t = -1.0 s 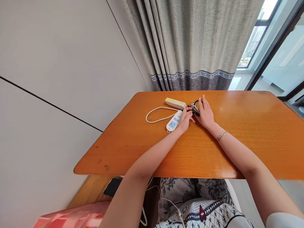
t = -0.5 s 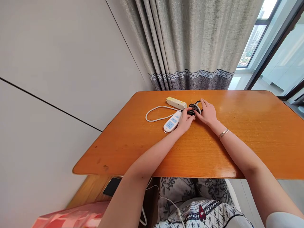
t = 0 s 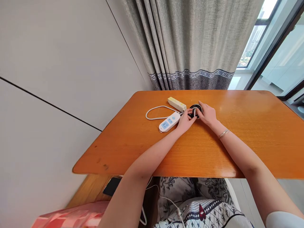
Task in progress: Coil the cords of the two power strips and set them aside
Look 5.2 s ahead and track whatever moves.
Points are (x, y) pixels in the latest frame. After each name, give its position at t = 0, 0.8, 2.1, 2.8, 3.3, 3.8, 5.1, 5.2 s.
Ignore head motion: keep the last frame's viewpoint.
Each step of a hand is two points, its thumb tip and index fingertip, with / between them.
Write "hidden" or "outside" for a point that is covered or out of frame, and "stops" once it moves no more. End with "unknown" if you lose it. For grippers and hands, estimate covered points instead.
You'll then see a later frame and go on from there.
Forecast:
cream-yellow power strip with black cord: (177, 104) (176, 104) (178, 105) (178, 104) (179, 105) (181, 106) stops
white power strip with blue sockets: (170, 122) (168, 120) (168, 120) (169, 120) (170, 121) (173, 120) (174, 124) (176, 126)
left hand: (196, 117)/(193, 111) (195, 116)/(191, 112) (197, 116)/(191, 113) (195, 117)/(188, 111) (197, 119)/(193, 111) (201, 130)/(209, 124) (197, 126)/(199, 116) (198, 127)/(200, 120)
right hand: (197, 109)/(198, 102) (196, 109)/(197, 103) (198, 109)/(204, 108) (198, 109)/(202, 103) (199, 107)/(201, 104) (200, 100)/(203, 99) unknown

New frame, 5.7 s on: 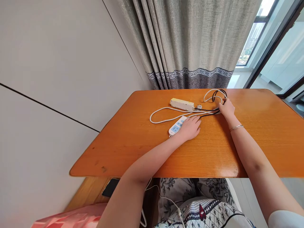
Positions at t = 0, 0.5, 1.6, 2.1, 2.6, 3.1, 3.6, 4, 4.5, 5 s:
cream-yellow power strip with black cord: (182, 104) (185, 103) (194, 106) (182, 117) (179, 123) (174, 126) (177, 124) (183, 129) (185, 132) (180, 131)
white power strip with blue sockets: (177, 127) (172, 135) stops
left hand: (199, 128)/(201, 122) (199, 128)/(201, 121) (195, 109)/(196, 109) (176, 101)/(176, 107) (140, 96)/(146, 113) (145, 91)/(150, 102) (154, 84)/(156, 98) (192, 104)/(191, 103) (194, 101)/(191, 112) (179, 90)/(184, 96)
right hand: (219, 103)/(222, 100) (218, 104)/(222, 98) (196, 107)/(193, 108) (214, 96)/(212, 97) (209, 107)/(210, 108) (210, 93)/(210, 107) (229, 82)/(221, 97) (242, 77)/(229, 83) (200, 113)/(193, 110) (211, 87)/(207, 99)

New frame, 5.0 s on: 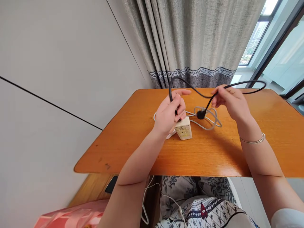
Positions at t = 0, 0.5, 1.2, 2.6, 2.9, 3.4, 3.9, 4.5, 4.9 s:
cream-yellow power strip with black cord: (183, 129) (182, 130) (183, 131) (192, 130) (192, 131) (190, 130) (193, 134) (191, 139) (192, 136)
left hand: (183, 88)/(188, 94) (181, 87)/(185, 101) (192, 96)/(193, 112) (202, 91)/(204, 102) (206, 96)/(205, 106) (202, 89)/(200, 102) (215, 101)/(203, 115) (201, 91)/(191, 109) (173, 76)/(174, 99)
right hand: (215, 85)/(210, 98) (240, 73)/(238, 94) (224, 93)/(224, 86) (200, 122)/(194, 112) (198, 117)/(204, 106) (208, 114)/(213, 114) (201, 110)/(206, 95) (212, 96)/(206, 102) (211, 96)/(202, 105)

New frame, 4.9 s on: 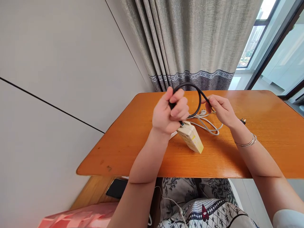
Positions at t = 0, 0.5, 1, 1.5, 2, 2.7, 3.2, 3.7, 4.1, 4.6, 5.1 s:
cream-yellow power strip with black cord: (191, 137) (185, 132) (186, 127) (181, 123) (175, 120) (191, 127) (193, 135) stops
left hand: (172, 80)/(173, 102) (152, 77)/(158, 97) (148, 77)/(161, 100) (114, 70)/(145, 98) (138, 72)/(154, 94) (195, 95)/(191, 110) (201, 96)/(193, 114) (189, 88)/(190, 109) (196, 93)/(194, 110) (199, 93)/(191, 113) (199, 92)/(192, 115)
right hand: (208, 98)/(201, 107) (209, 95)/(206, 100) (202, 105)/(200, 107) (197, 121)/(191, 110) (198, 123)/(194, 109) (197, 147)/(187, 140) (212, 102)/(200, 93) (207, 104)/(198, 91) (209, 104)/(199, 95) (208, 102)/(200, 101) (210, 101)/(204, 106)

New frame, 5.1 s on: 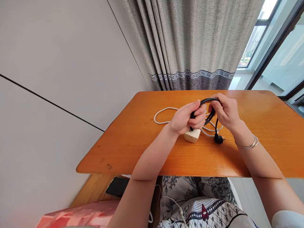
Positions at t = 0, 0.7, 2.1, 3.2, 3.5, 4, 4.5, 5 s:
cream-yellow power strip with black cord: (192, 135) (184, 128) (188, 142) (188, 142) (188, 139) (183, 122) (189, 112) (212, 101)
left hand: (201, 91)/(194, 114) (147, 74)/(159, 99) (214, 107)/(207, 119) (211, 113)/(213, 112) (207, 100)/(208, 102) (159, 71)/(168, 91) (153, 72)/(159, 84) (187, 79)/(187, 98)
right hand: (211, 100)/(206, 105) (193, 131)/(194, 127) (209, 127)/(217, 81) (207, 112)/(216, 97) (206, 108)/(217, 83) (182, 139)/(183, 112) (202, 119)/(195, 108) (221, 94)/(223, 77)

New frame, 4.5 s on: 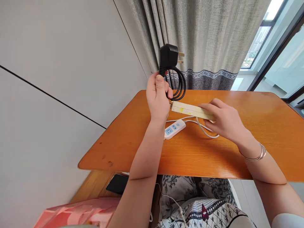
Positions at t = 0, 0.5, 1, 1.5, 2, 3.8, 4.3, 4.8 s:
cream-yellow power strip with black cord: (192, 111) (216, 101) (216, 101) (220, 97) (223, 94) (249, 104) (247, 105) (246, 105)
left hand: (158, 70)/(163, 82) (191, 78)/(190, 97) (200, 87)/(199, 101) (197, 90)/(204, 95) (214, 105)/(209, 98) (213, 128)/(212, 122) stops
right hand: (205, 118)/(198, 108) (225, 94)/(227, 77) (219, 94)/(212, 93) (227, 85)/(220, 88) (233, 84)/(222, 87) (248, 106)/(250, 107) (248, 106)/(254, 107) (239, 112)/(245, 109)

